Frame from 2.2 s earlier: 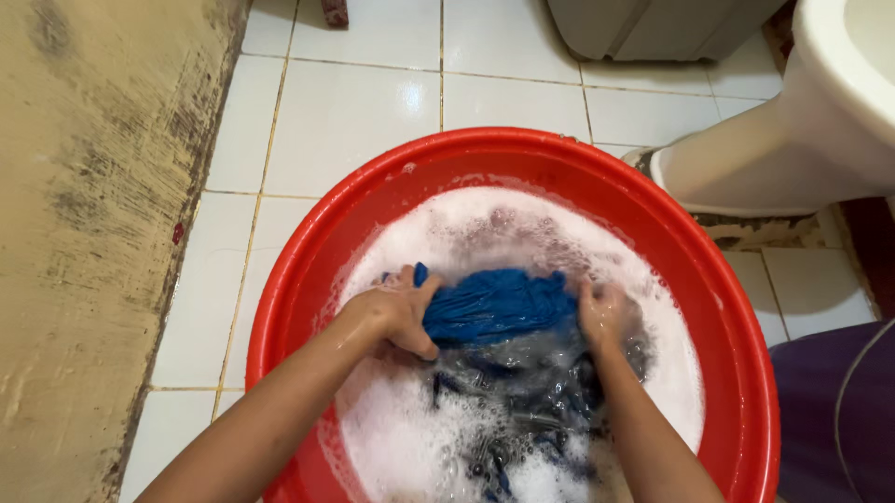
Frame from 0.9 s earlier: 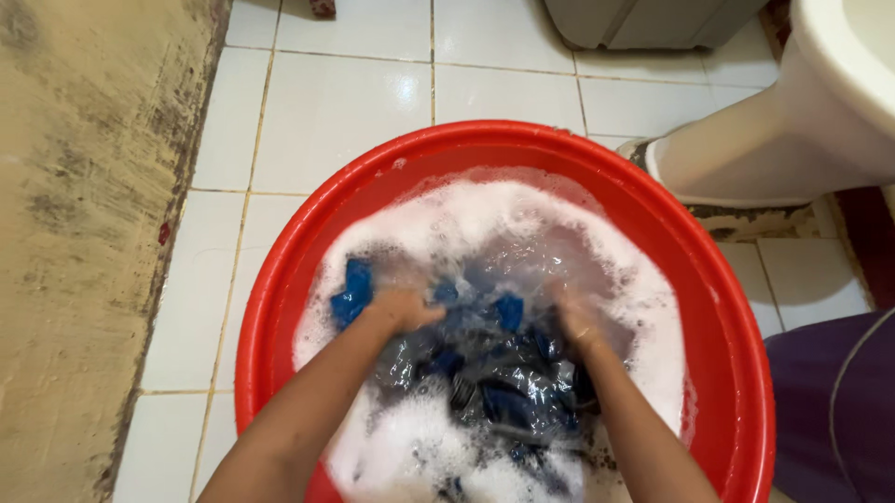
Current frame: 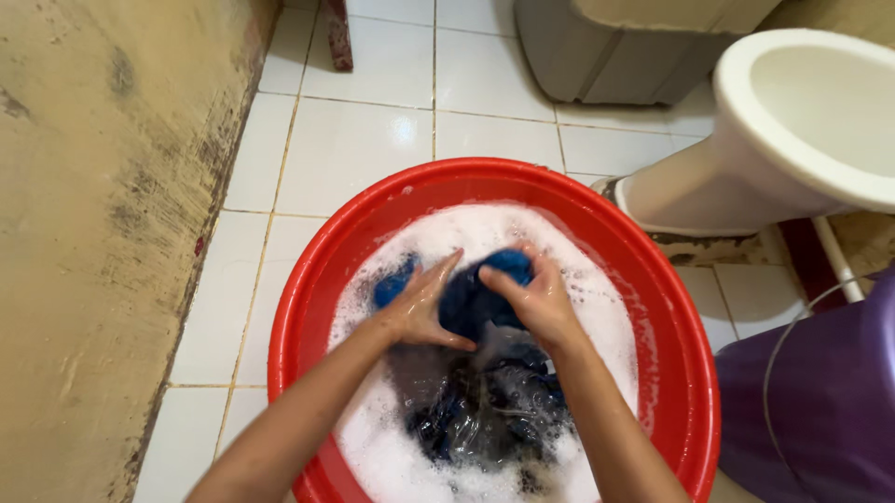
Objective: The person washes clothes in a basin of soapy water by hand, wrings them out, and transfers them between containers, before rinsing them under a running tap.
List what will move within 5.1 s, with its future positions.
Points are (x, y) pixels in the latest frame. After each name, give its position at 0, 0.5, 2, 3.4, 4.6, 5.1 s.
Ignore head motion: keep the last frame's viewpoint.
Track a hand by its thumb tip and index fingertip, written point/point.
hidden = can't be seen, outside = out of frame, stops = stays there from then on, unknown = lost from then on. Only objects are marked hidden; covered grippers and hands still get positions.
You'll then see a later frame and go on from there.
bright blue garment: (478, 284) (542, 291) (522, 278) (624, 316) hidden hidden
dark striped garment: (487, 405) (487, 405) (487, 405) (487, 405) (476, 363) (497, 331)
left hand: (468, 348)/(458, 251) (494, 263)/(489, 244) (475, 247)/(489, 248) (591, 308)/(601, 294) (449, 373)/(449, 349) (443, 365)/(438, 339)
right hand: (485, 275)/(493, 264) (622, 298)/(643, 290) (609, 288)/(559, 246) (660, 267)/(623, 274) (486, 367)/(497, 355) (541, 306)/(565, 304)

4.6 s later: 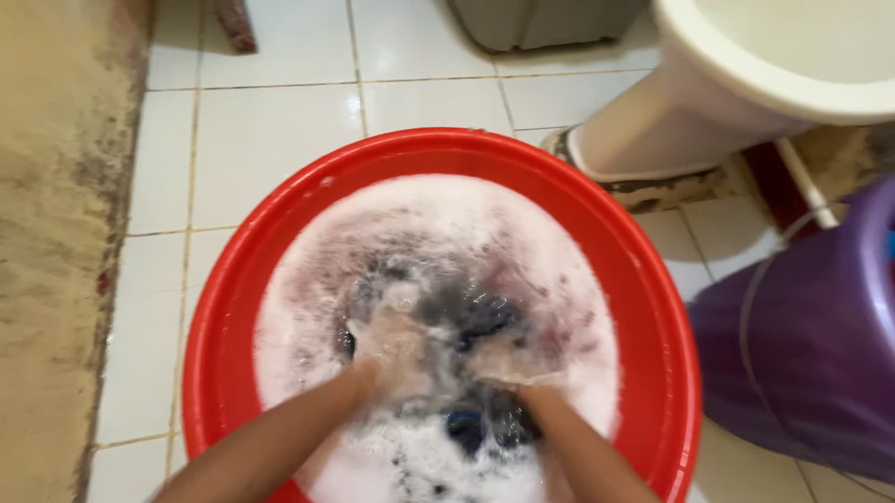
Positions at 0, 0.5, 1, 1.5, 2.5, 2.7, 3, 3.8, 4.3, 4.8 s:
dark striped garment: (459, 349) (476, 313) (452, 345) (439, 281) (449, 340) (457, 359) (450, 307) (459, 284) (439, 305) (460, 346)
left hand: (427, 368)/(426, 341) (421, 359)/(414, 332) (447, 338)/(437, 311) (472, 419)/(451, 323) (447, 341)/(443, 313) (455, 355)/(452, 341) (441, 339)/(421, 251) (412, 311)/(409, 257) (491, 375)/(478, 350) (478, 345)/(481, 265)
right hand: (472, 349)/(484, 333) (521, 278)/(547, 271) (463, 301)/(476, 295) (474, 300)/(498, 269) (427, 335)/(439, 312) (480, 302)/(483, 290) (477, 259)/(504, 237) (559, 264)/(577, 250) (481, 320)/(487, 315) (478, 291)/(500, 284)

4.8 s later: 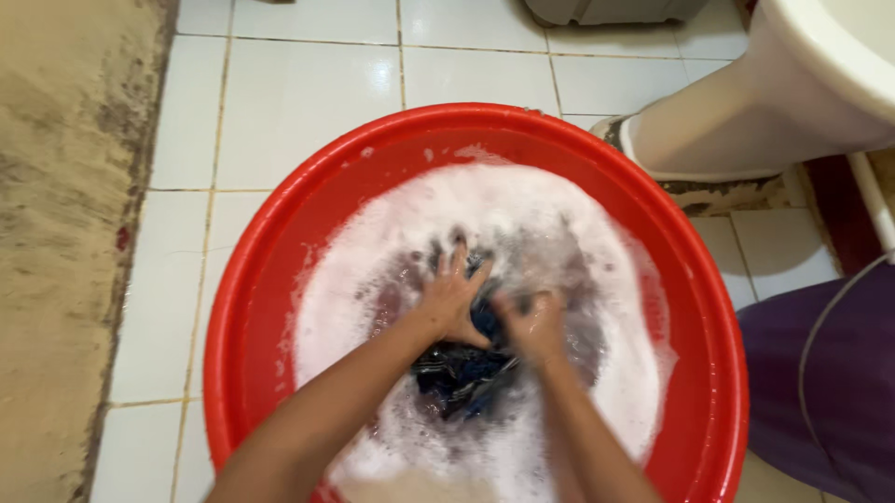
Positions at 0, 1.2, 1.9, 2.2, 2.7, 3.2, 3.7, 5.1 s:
dark striped garment: (468, 349) (443, 305) (441, 333) (452, 354) (455, 282) (467, 299) (488, 285) (513, 253)
left hand: (485, 347)/(493, 263) (471, 377)/(457, 352) (463, 364)/(465, 296) (467, 384)/(469, 349) (479, 324)/(456, 260) (466, 364)/(451, 325) (489, 350)/(460, 230) (445, 338)/(422, 258)
right hand: (491, 293)/(513, 285) (453, 339)/(459, 328) (455, 339)/(472, 313) (507, 302)/(492, 310) (517, 341)/(515, 270) (478, 324)/(480, 310) (509, 257)/(487, 253) (535, 237)/(573, 223)

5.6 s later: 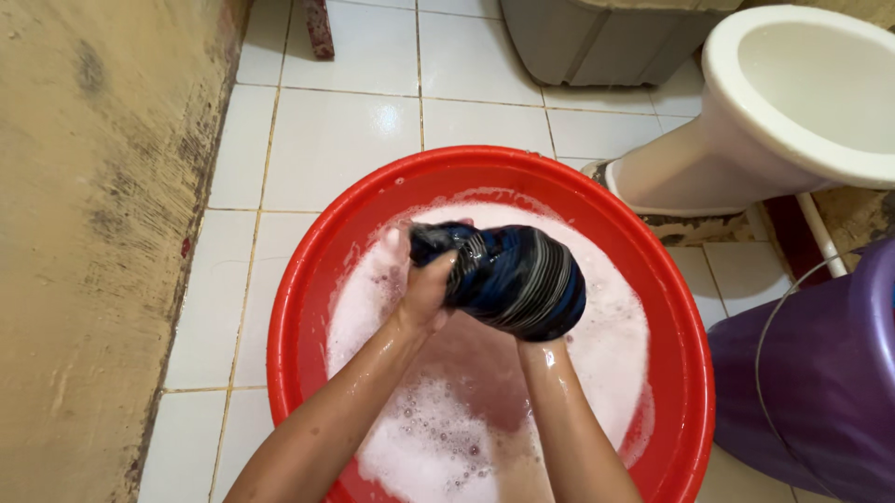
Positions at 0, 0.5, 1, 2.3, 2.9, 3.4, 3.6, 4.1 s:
dark striped garment: (503, 277) (495, 264) (502, 281) (547, 352) (586, 340) outside outside outside
left hand: (457, 253)/(470, 244) (442, 237)/(459, 233) (472, 284)/(465, 234) (587, 439)/(605, 429) (611, 401)/(626, 388) outside (641, 220)/(633, 244) (499, 296)/(501, 284)
right hand: (492, 266)/(499, 244) (572, 308)/(515, 256) (571, 259)/(553, 256) (540, 300)/(537, 312) (587, 287)/(570, 293) (619, 260)/(598, 256) (597, 277)/(573, 275) (590, 318)/(584, 305)

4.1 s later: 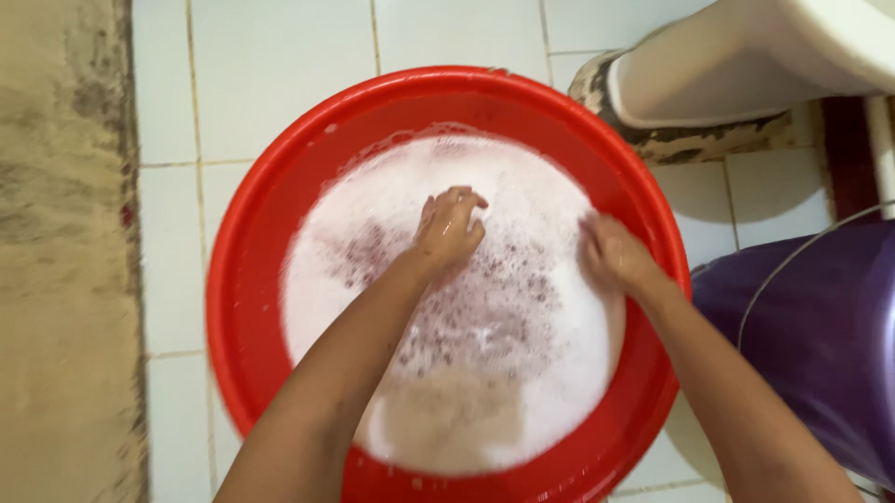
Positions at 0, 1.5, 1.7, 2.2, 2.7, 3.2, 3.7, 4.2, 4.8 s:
red plastic basin: (447, 296) (385, 220) (391, 224) (410, 237) (429, 265) (456, 266) (510, 209) (654, 157) (721, 243)
left hand: (478, 224)/(482, 208) (283, 391)/(274, 406) (288, 396)/(280, 403) (318, 424)/(306, 424) (289, 356)/(279, 368) (289, 377)/(281, 392) (377, 396)/(368, 392) (853, 375)/(744, 371) outside
right hand: (588, 239)/(584, 223) (316, 390)/(302, 383) (349, 492)/(357, 417) outside/(438, 454) outside/(427, 473) outside/(437, 478) outside/(517, 478) outside/(636, 450) outside/(847, 474)

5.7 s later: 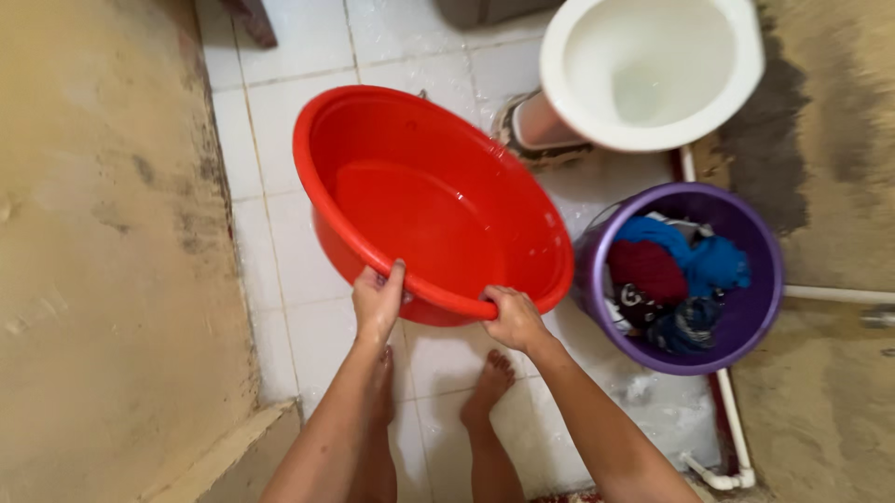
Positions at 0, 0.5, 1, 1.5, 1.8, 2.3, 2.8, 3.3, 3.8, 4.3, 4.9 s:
red plastic basin: (431, 207) (437, 230) stops
bright blue garment: (717, 265) (717, 265) (717, 265) (717, 265) (717, 265) (717, 265) (717, 265) (717, 265) (710, 271) (731, 284) (514, 246)
dark striped garment: (685, 323) (685, 323) (685, 323) (685, 323) (648, 323) (671, 321) (596, 301) (453, 282) stops
maroon garment: (647, 270) (647, 270) (647, 270) (647, 270) (627, 279) (625, 298) (446, 281) (427, 276) stops
bright blue garment: (656, 235) (656, 235) (656, 235) (656, 235) (656, 235) (656, 235) (656, 235) (656, 235) (663, 245) (642, 274) (477, 246)
left hand: (398, 260)/(399, 272) (390, 338)/(381, 344) (424, 279)/(430, 278) (557, 290)/(559, 282) (609, 289)/(632, 242) (629, 305)/(622, 273) (455, 297)/(430, 278) (488, 283)/(481, 271) (639, 259)/(656, 213) (621, 296)/(620, 257) (468, 281)/(452, 275)
right hand: (484, 317)/(485, 302) (459, 364)/(453, 331) (454, 308)/(470, 276) (600, 314)/(630, 283) (623, 332)/(690, 317) (656, 322)/(696, 317) (592, 301)/(630, 289) (536, 276)/(560, 263) (660, 297)/(701, 304) (695, 317)/(713, 309) (530, 304)/(544, 279)

